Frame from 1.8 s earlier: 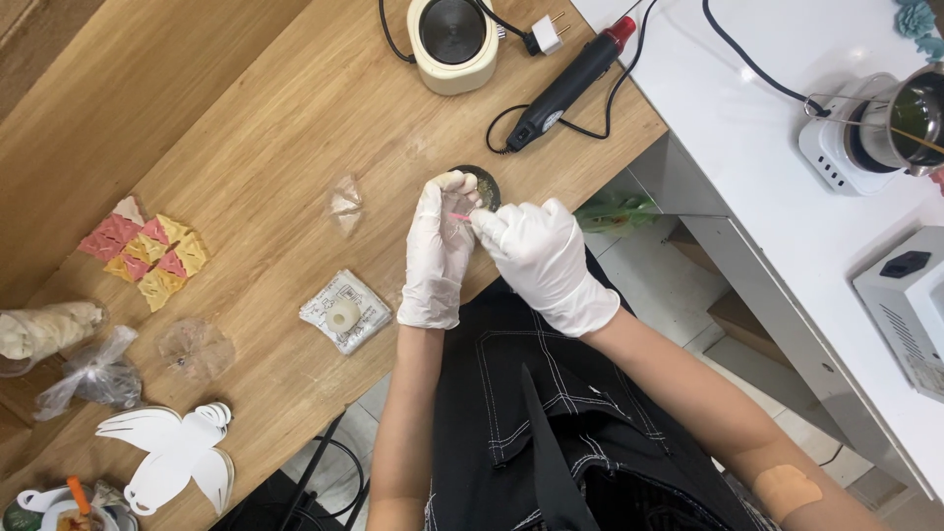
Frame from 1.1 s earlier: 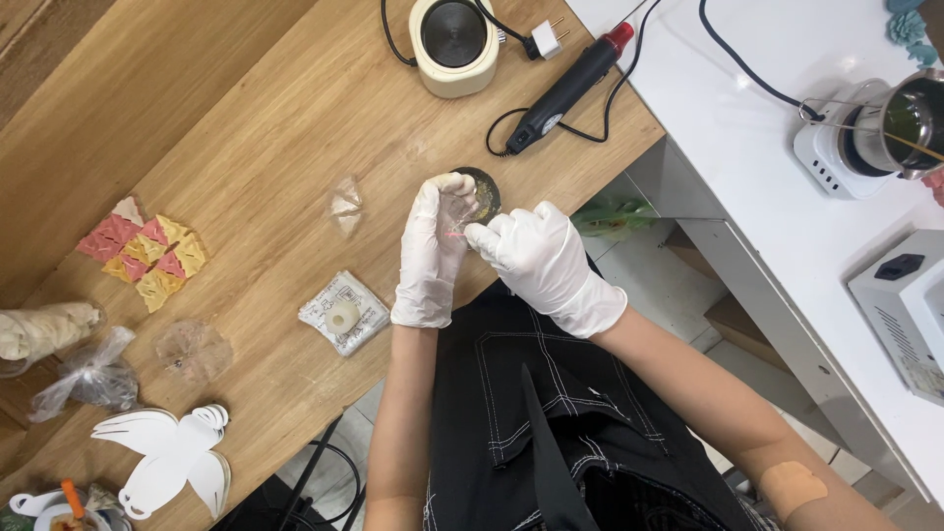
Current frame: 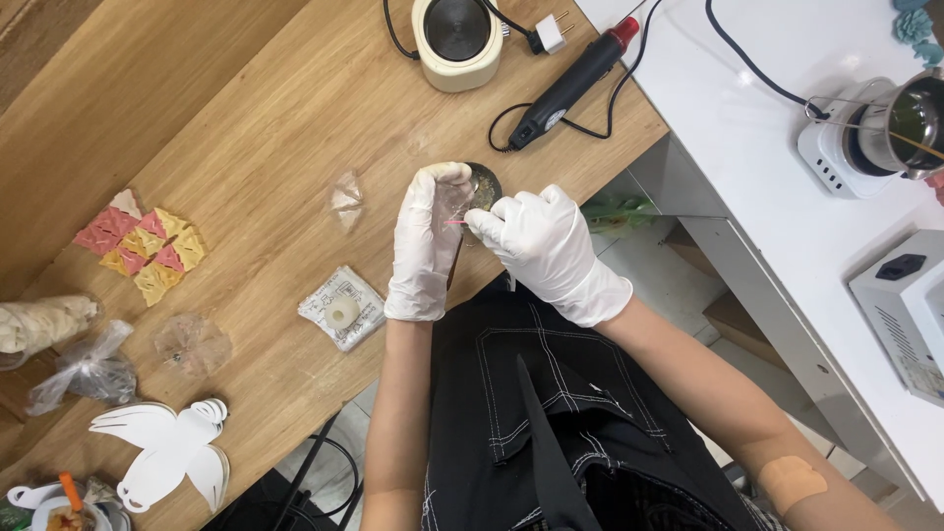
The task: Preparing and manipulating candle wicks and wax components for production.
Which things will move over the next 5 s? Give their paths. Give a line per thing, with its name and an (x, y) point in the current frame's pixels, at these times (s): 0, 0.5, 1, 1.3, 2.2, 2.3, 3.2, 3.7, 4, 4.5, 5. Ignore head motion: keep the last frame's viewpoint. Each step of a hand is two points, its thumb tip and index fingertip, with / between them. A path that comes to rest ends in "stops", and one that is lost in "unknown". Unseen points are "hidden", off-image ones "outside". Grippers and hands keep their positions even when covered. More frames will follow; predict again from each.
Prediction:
small pink plastic knife: (457, 223) (466, 214) (468, 218) (478, 202) (475, 213) (474, 212) (487, 188) (496, 190) (500, 192) hidden hidden
clear plastic triangular mold: (451, 207) (452, 206) (457, 205) (458, 202) (466, 198) (471, 192) (480, 168) (490, 166) (495, 173) stops
left hand: (420, 174)/(454, 173) (426, 173)/(460, 172) (433, 174)/(467, 174) (432, 172)/(467, 172) (442, 169)/(475, 168) (449, 161)/(481, 164) (454, 137)/(489, 141) (470, 138)/(507, 134) (491, 143)/(524, 148) (496, 139)/(530, 146) (501, 138)/(533, 146)
right hand: (479, 232)/(473, 218) (494, 217)/(488, 204) (491, 222)/(488, 212) (500, 205)/(500, 196) (495, 216)/(491, 203) (494, 216)/(491, 204) (504, 194)/(507, 182) (520, 197)/(514, 182) (533, 194)/(516, 176) (526, 197)/(519, 187) (525, 190)/(517, 183)

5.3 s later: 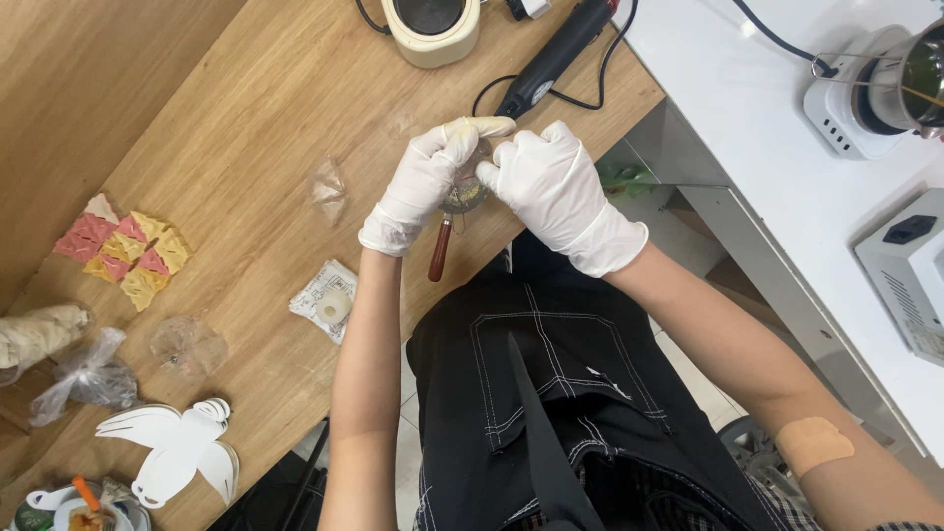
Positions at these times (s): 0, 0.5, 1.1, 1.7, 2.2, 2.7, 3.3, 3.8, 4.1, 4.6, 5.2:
small pink plastic knife: hidden hidden hidden hidden hidden (489, 168) (490, 174) (497, 168) (510, 163) (502, 179) (468, 220)
clear plastic triangular mold: (474, 158) (469, 156) (463, 155) (470, 156) (469, 158) (440, 147) (416, 211) (431, 235) (392, 231) (411, 190) (448, 187)
left hand: (472, 126)/(507, 126) (472, 125)/(503, 125) (465, 119)/(494, 121) (480, 124)/(497, 124) (483, 125)/(498, 126) (416, 116)/(445, 100) (412, 196)/(421, 195) (444, 233)/(433, 243) (410, 218)/(408, 217) (374, 165)/(410, 162) (414, 170)/(443, 131)
right hand: (502, 176)/(496, 168) (492, 184)/(490, 180) (498, 167)/(487, 153) (500, 167)/(494, 158) (499, 171)/(493, 164) (504, 174)/(500, 158) (502, 177)/(493, 169) (511, 171)/(501, 160) (520, 175)/(515, 156) (514, 196)/(511, 175) (486, 229)/(487, 214)

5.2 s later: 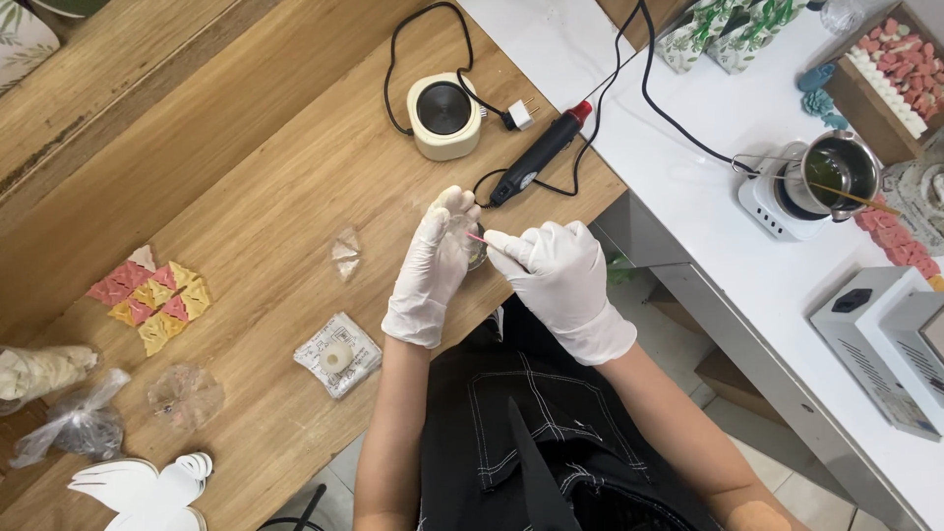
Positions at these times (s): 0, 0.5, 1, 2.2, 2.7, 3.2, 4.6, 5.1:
small pink plastic knife: (478, 239) (454, 238) (455, 230) (449, 231) (447, 220) (439, 247) (480, 236) (489, 250)
clear plastic triangular mold: (460, 229) (455, 230) (453, 225) (449, 223) (444, 223) (440, 239) (393, 253) (316, 314)
left hand: (435, 211)/(457, 190) (427, 204)/(457, 188) (427, 204)/(458, 190) (421, 198)/(454, 183) (415, 199)/(448, 185) (430, 202)/(470, 199) (380, 233)/(392, 224) (326, 302)/(320, 303)
right hand: (491, 246)/(493, 234) (465, 241)/(477, 248) (469, 234)/(482, 241) (461, 229)/(469, 232) (459, 218)/(472, 229) (456, 241)/(460, 243) (492, 240)/(494, 233) (498, 261)/(495, 250)

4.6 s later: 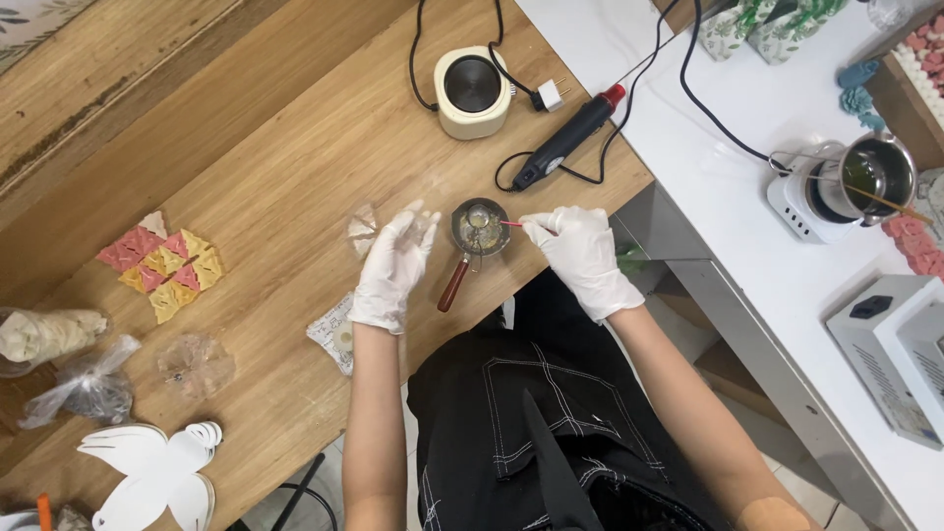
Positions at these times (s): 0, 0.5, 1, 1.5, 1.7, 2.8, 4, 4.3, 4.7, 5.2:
small pink plastic knife: (512, 223) (515, 237) (518, 232) (530, 232) (557, 224) (614, 279) (603, 266) (734, 243) outside outside
clear plastic triangular mold: (415, 233) (334, 291) (364, 276) (360, 265) (370, 261) (366, 251) stops
left hand: (404, 213)/(416, 204) (342, 279)/(336, 280) (371, 266)/(367, 279) (368, 259)/(352, 271) (387, 263)/(361, 271) (439, 210)/(436, 201) (533, 204)/(523, 177) (683, 224)/(692, 172) (869, 220)/(903, 159) (798, 175)/(815, 154)
right hand: (524, 227)/(525, 220) (525, 248)/(521, 236) (528, 239)/(527, 225) (541, 240)/(543, 227) (570, 233)/(564, 222) (628, 288)/(618, 285) (624, 273)/(607, 285) (748, 262)/(723, 277) outside outside

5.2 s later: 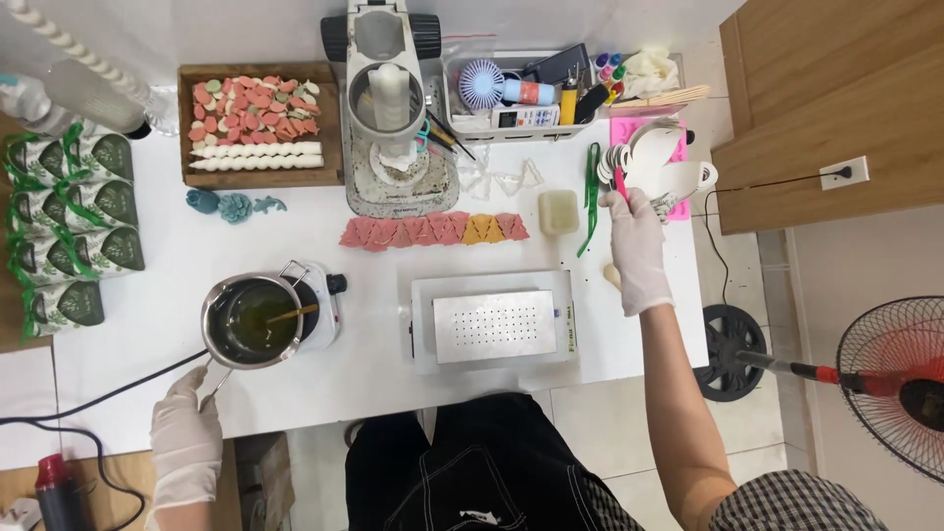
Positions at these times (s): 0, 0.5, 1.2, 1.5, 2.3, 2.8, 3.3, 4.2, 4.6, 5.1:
small pink plastic knife: (621, 186) (517, 170) (394, 292) (189, 507) outside outside outside outside outside outside
clear plastic triangular mold: (507, 183) (513, 190) (378, 294) (207, 438) outside outside outside outside outside outside
left hand: (206, 399)/(199, 366) (245, 409)/(207, 367) (268, 371)/(286, 313) outside/(115, 454) outside outside outside outside outside outside
right hand: (608, 198)/(604, 202) (510, 197)/(520, 165) (366, 318)/(387, 270) outside/(142, 503) outside outside outside outside outside outside

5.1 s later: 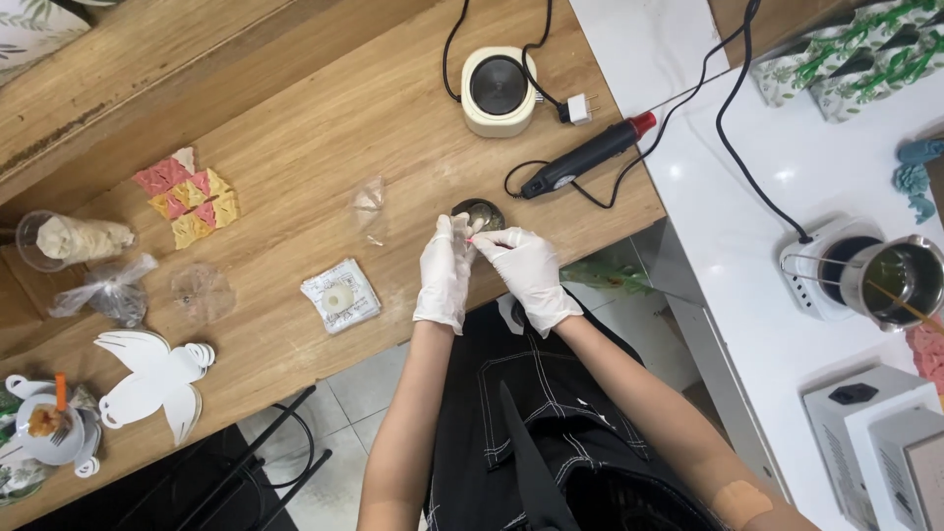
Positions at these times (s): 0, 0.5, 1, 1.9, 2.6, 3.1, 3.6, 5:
small pink plastic knife: (470, 236) (465, 238) (479, 231) (486, 229) (474, 223) (468, 224) (467, 222) (494, 230)
clear plastic triangular mold: (463, 232) (462, 232) (468, 230) (469, 229) (462, 228) (463, 223) (468, 217) (428, 243)
left hand: (440, 220)/(462, 219) (443, 217)/(466, 222) (447, 216)/(467, 218) (454, 206)/(464, 212) (441, 205)/(456, 201) (445, 203)/(465, 202) (454, 201)/(476, 203) (430, 225)/(434, 218)
right hand: (478, 243)/(481, 240) (470, 242)/(474, 236) (480, 238)/(485, 231) (491, 227)/(499, 227) (486, 227)/(487, 221) (475, 232)/(480, 222) (474, 231)/(479, 224) (499, 230)/(507, 237)

